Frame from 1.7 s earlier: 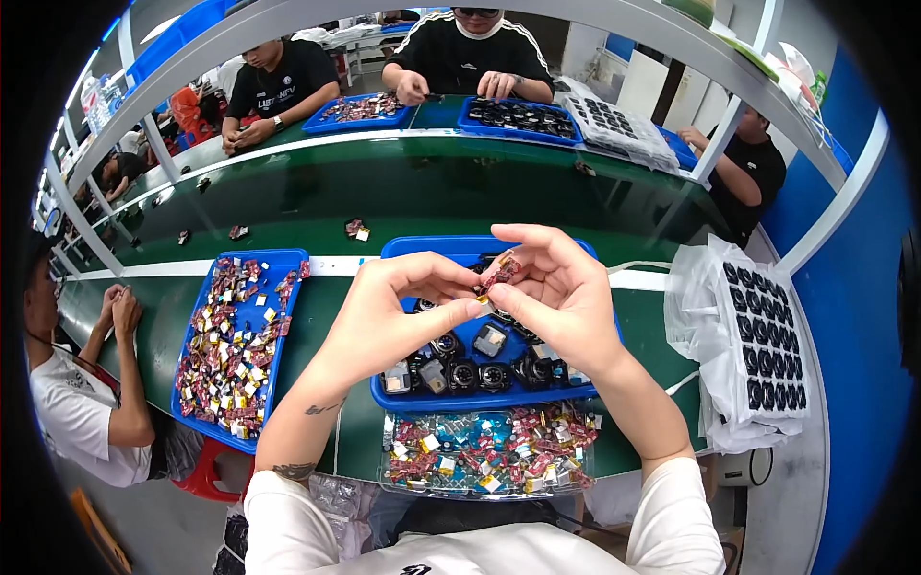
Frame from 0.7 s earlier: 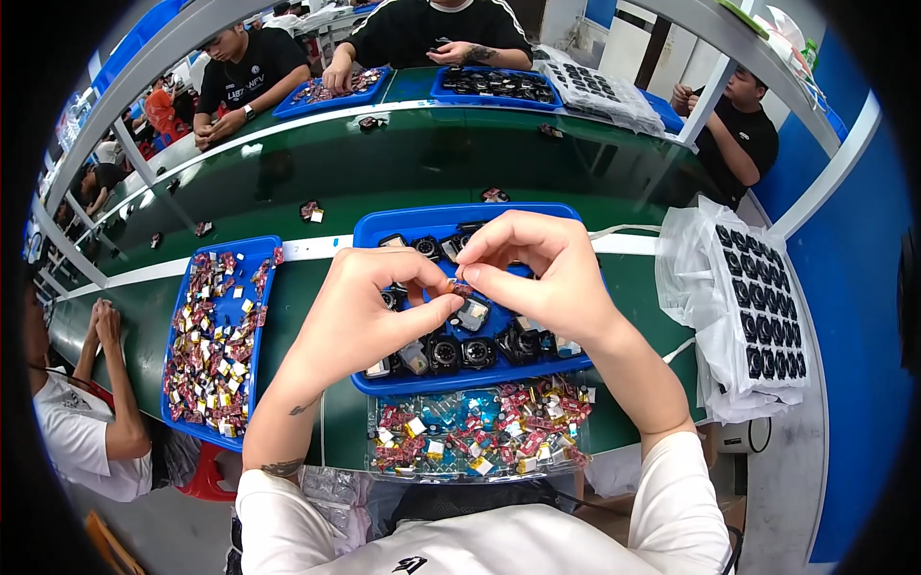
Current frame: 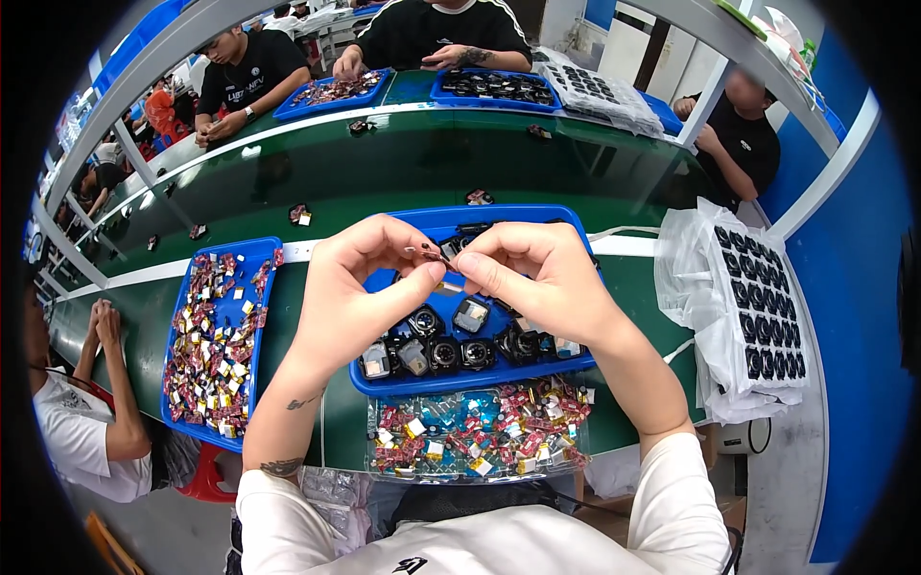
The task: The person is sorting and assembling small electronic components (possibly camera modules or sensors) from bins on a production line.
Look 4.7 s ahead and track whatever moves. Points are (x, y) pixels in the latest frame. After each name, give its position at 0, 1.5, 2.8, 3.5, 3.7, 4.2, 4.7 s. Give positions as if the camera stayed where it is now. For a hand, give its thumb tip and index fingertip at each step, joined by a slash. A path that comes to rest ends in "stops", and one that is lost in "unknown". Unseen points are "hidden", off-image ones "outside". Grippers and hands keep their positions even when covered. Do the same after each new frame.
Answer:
red circuit board with wired battery: (430, 256) (425, 273) (386, 265) (384, 266) (382, 262) (388, 264) (389, 257)
black mini camera housing: (443, 354) (443, 354) (445, 361) (465, 290) (459, 263) (456, 265) (452, 284)
small blue backing film: hidden hidden hidden (462, 324) (456, 285) (475, 223) (456, 277)
left hand: (438, 271)/(429, 255) (462, 286)/(454, 277) (431, 272)/(427, 270) (428, 273)/(427, 275) (426, 268)/(428, 264) (433, 270)/(429, 264) (428, 260)/(422, 259)
right hand: (465, 262)/(461, 269) (488, 262)/(494, 264) (474, 384)/(442, 356) (447, 318)/(458, 300) (454, 285)/(443, 261) (468, 242)/(433, 233) (447, 274)/(429, 248)

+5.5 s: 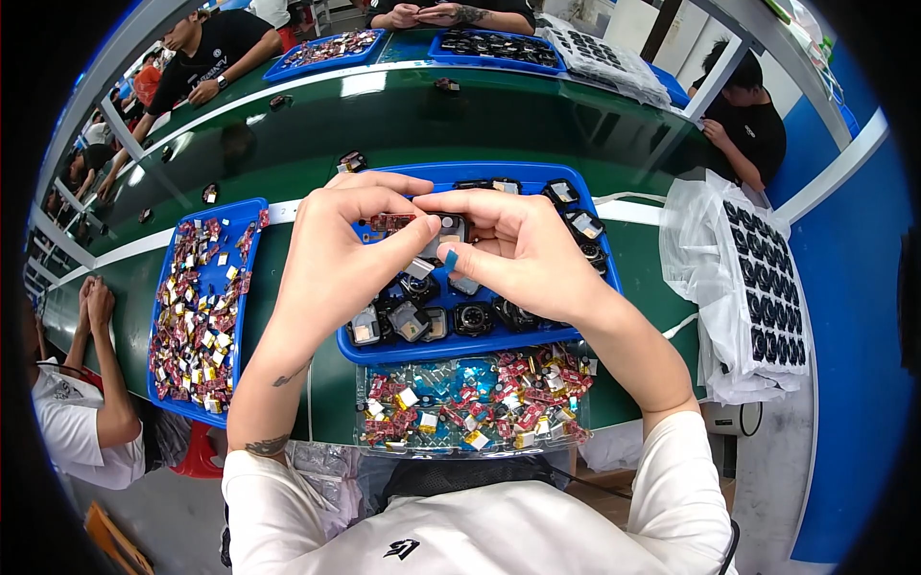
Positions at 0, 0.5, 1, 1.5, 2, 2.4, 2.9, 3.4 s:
red circuit board with wired battery: (390, 223) (429, 213) (452, 213) (451, 211) (503, 131) hidden hidden hidden
black mini camera housing: (448, 236) (460, 220) (461, 221) (460, 220) (507, 133) hidden hidden hidden
small blue backing film: (450, 260) (474, 214) (470, 222) (469, 230) hidden hidden hidden hidden
left hand: (425, 227)/(420, 219) (431, 226)/(424, 210) (440, 220)/(425, 212) (451, 226)/(436, 227) (275, 134)/(284, 144) (225, 140)/(243, 141) (424, 230)/(427, 223) (358, 455)/(363, 466)
right hand: (448, 248)/(421, 203) (470, 206)/(443, 183) (471, 212)/(459, 193) (467, 219)/(460, 197) (500, 128)/(495, 120) (515, 137)/(508, 130) (498, 381)/(491, 371) (591, 460)/(589, 457)

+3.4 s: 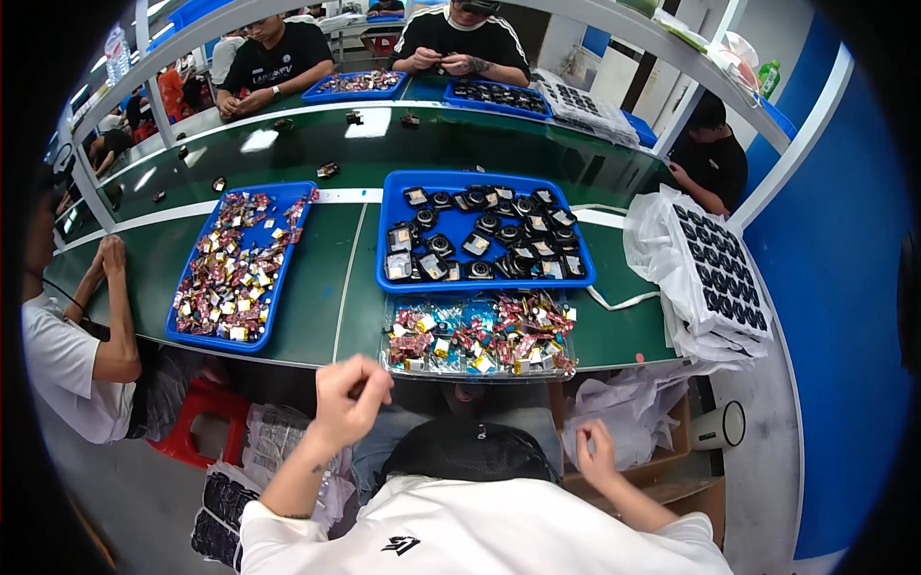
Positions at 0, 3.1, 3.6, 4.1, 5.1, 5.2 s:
left hand: (384, 367)/(385, 382) (366, 440)/(362, 431) (366, 438)/(363, 438) (373, 444)/(361, 430) (507, 446)/(508, 430) (504, 444)/(507, 426)

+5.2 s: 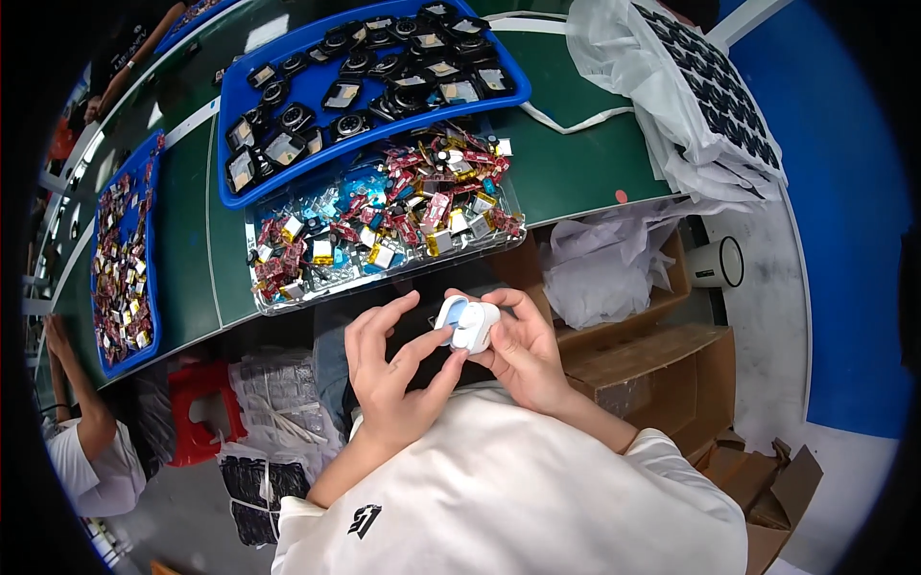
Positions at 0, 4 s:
right hand: (495, 322)/(482, 297) (532, 324)/(531, 302)

